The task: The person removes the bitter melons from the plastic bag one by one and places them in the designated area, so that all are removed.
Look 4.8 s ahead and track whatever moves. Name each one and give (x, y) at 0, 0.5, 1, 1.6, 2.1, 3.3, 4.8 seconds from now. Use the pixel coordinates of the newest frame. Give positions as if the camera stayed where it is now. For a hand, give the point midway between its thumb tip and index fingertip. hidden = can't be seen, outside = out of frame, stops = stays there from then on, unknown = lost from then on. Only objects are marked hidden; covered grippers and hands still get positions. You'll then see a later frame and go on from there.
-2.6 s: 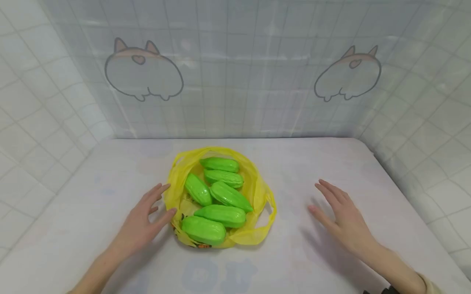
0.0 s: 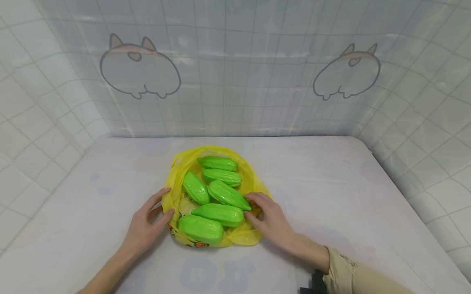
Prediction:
green bitter melon: (229, 195) (230, 194) (232, 196) (235, 197) (241, 195) (260, 191) (289, 178)
right hand: (238, 207) (238, 206) (241, 202) (246, 200) (253, 197) (273, 191) (301, 178)

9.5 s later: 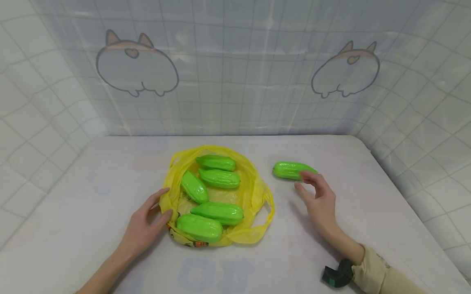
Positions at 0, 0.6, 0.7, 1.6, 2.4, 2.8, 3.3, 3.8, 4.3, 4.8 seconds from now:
green bitter melon: (219, 212) (219, 212) (219, 212) (219, 212) (218, 212) (219, 212) (221, 210) (224, 206) (226, 206) (233, 204)
right hand: (293, 180) (270, 193) (267, 195) (235, 213) (229, 216) (230, 216) (232, 213) (235, 210) (237, 208) (244, 206)

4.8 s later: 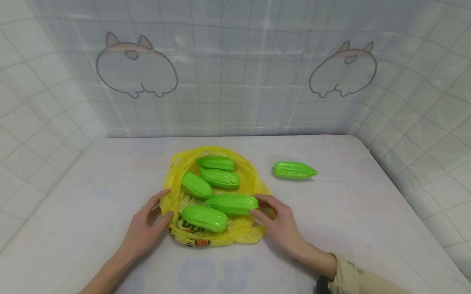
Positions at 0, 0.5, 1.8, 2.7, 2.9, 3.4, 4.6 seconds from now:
green bitter melon: (233, 204) (242, 200) (269, 194) (282, 191) (285, 190) (293, 187) (293, 186)
right hand: (245, 206) (254, 203) (282, 196) (296, 192) (299, 191) (307, 189) (307, 188)

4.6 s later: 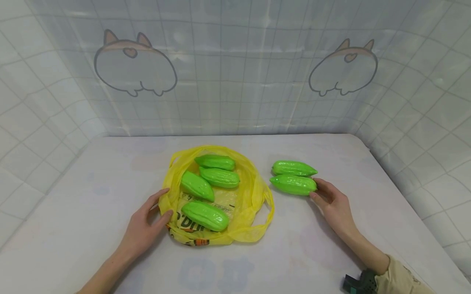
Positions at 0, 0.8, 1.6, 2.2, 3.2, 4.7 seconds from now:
right hand: (307, 187) (308, 185) (313, 183) (300, 190) (234, 214) (209, 221)

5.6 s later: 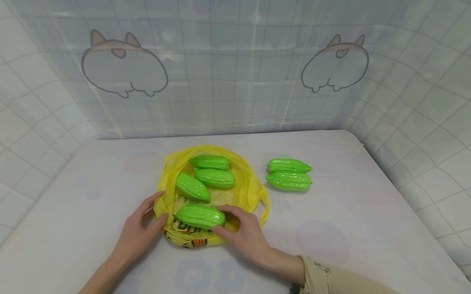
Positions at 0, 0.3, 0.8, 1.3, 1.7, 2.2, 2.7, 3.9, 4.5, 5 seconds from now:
green bitter melon: (201, 216) (201, 216) (201, 215) (210, 215) (227, 213) (247, 210) (266, 207) (295, 201) (296, 200) (295, 197)
right hand: (207, 220) (208, 219) (210, 219) (221, 220) (240, 218) (259, 214) (277, 210) (309, 204) (307, 201) (305, 200)

